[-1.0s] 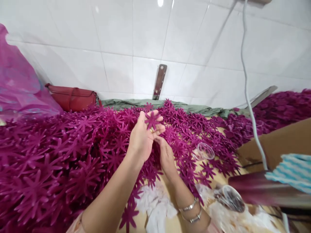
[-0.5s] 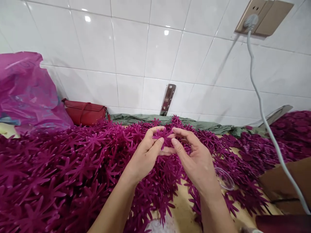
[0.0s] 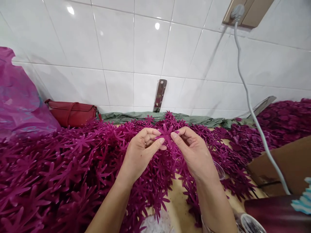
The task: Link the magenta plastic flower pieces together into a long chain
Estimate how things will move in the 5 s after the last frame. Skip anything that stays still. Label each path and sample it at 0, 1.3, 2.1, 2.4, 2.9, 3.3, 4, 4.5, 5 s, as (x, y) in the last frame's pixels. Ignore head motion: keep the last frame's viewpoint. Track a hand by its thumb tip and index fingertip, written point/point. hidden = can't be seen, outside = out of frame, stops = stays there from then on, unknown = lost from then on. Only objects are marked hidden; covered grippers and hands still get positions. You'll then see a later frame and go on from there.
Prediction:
left hand: (165, 139)/(161, 135) (163, 133)/(162, 129) (163, 134)/(165, 132) (165, 136)/(167, 134) (166, 138)/(169, 135) (164, 139)/(166, 139) (167, 139)/(167, 137) (165, 139)/(168, 135) (164, 140)/(166, 140)
right hand: (171, 134)/(174, 138) (167, 138)/(169, 142) (173, 135)/(170, 124) (169, 137)/(164, 134) (169, 139)/(164, 137) (170, 140)/(165, 141) (170, 139)/(167, 142) stops

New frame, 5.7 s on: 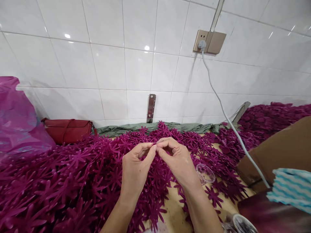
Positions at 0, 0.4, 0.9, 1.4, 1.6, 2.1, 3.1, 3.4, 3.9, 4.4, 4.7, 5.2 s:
magenta plastic flower piece: (156, 146) (156, 146) (155, 145) (157, 147) (158, 146) (157, 147) (144, 146) (137, 144) (153, 141) (153, 142) (155, 144) (158, 146)
magenta plastic flower piece: hidden hidden hidden hidden hidden hidden (164, 141) (166, 142) (156, 140) hidden hidden hidden
left hand: (156, 147)/(156, 146) (155, 148)/(156, 145) (153, 148)/(155, 146) (155, 149)/(157, 148) (155, 149)/(156, 147) (153, 149)/(155, 147) (139, 140)/(138, 144) (137, 145)/(130, 139) (143, 140)/(146, 138) (149, 142)/(149, 147) (155, 145)/(155, 144) (159, 149)/(158, 143)
right hand: (158, 147)/(156, 150) (159, 146)/(156, 150) (158, 146)/(155, 150) (158, 148)/(160, 152) (158, 148)/(160, 151) (157, 149)/(158, 151) (168, 138)/(171, 141) (174, 134)/(168, 135) (157, 144)/(161, 138) (161, 144)/(165, 137) (160, 146)/(158, 146) (162, 147)/(161, 150)

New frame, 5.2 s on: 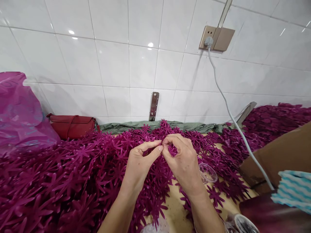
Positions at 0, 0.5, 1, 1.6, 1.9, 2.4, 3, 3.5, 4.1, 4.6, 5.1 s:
left hand: (163, 146)/(161, 141) (158, 142)/(158, 143) (160, 144)/(162, 142) (158, 143)/(161, 142) (157, 145)/(160, 144) stops
right hand: (166, 145)/(165, 148) (163, 145)/(161, 142) (164, 143)/(162, 145) (162, 143)/(159, 141) (162, 144)/(158, 142) (161, 144)/(156, 142) (161, 145)/(157, 145) stops

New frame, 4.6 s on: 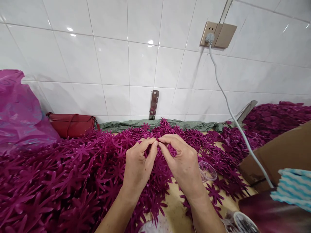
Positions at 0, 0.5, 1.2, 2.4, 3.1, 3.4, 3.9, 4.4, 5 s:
magenta plastic flower piece: (157, 140) (158, 141) (160, 142) (149, 143) (158, 141) (157, 141) (165, 147) (164, 146) (162, 144)
left hand: (155, 143)/(160, 142) (155, 144)/(159, 143) (157, 146)/(162, 147) (148, 138)/(144, 136) (156, 141)/(157, 139) (153, 139)/(154, 141) (159, 141)/(159, 141) (159, 142)/(160, 146) (155, 141)/(159, 141)
right hand: (162, 143)/(158, 142) (163, 143)/(158, 144) (163, 142)/(160, 146) (168, 134)/(171, 133) (161, 138)/(162, 140) (172, 133)/(165, 133) (210, 160)/(207, 167) (196, 172)/(198, 169) (201, 150)/(194, 149)

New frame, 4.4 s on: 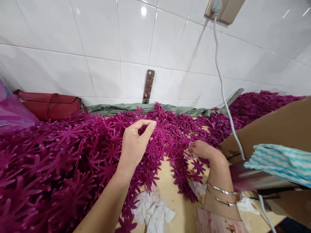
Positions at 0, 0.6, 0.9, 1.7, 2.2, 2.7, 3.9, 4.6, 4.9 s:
magenta plastic flower piece: (160, 127) (158, 125) (160, 128) (162, 129) (165, 123) (163, 128) (162, 130) (172, 126) (163, 127)
left hand: (155, 123)/(156, 127) (151, 122)/(154, 122) (155, 123)/(159, 123) (160, 125)/(160, 124) (160, 127)/(159, 123) (159, 128)/(160, 129) (159, 127)/(160, 128) (140, 117)/(138, 110) (154, 123)/(154, 118)
right hand: (185, 151)/(186, 148) (195, 130)/(188, 130) (176, 131)/(164, 127) (164, 129)/(167, 132) (166, 127)/(168, 130) (167, 126)/(171, 112) (159, 135)/(168, 134) (171, 124)/(173, 123) (164, 126)/(166, 129)

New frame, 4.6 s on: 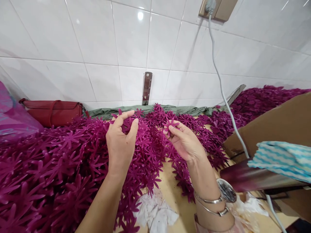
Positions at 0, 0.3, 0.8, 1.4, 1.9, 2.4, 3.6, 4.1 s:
magenta plastic flower piece: (170, 127) (160, 129) (158, 129) (167, 129) (155, 118) (165, 121) (163, 133) (163, 132)
left hand: (137, 120)/(135, 113) (152, 125)/(152, 120) (153, 125)/(153, 127) (141, 119)/(139, 114) (149, 125)/(146, 113) (153, 127)/(150, 120) (159, 130)/(160, 128) (162, 134)/(163, 133)
right hand: (169, 125)/(172, 124) (161, 128)/(164, 130) (161, 129)/(167, 132) (165, 125)/(170, 132) (156, 130)/(154, 129) (168, 122)/(168, 121) (166, 123)/(167, 134) (162, 126)/(166, 136)

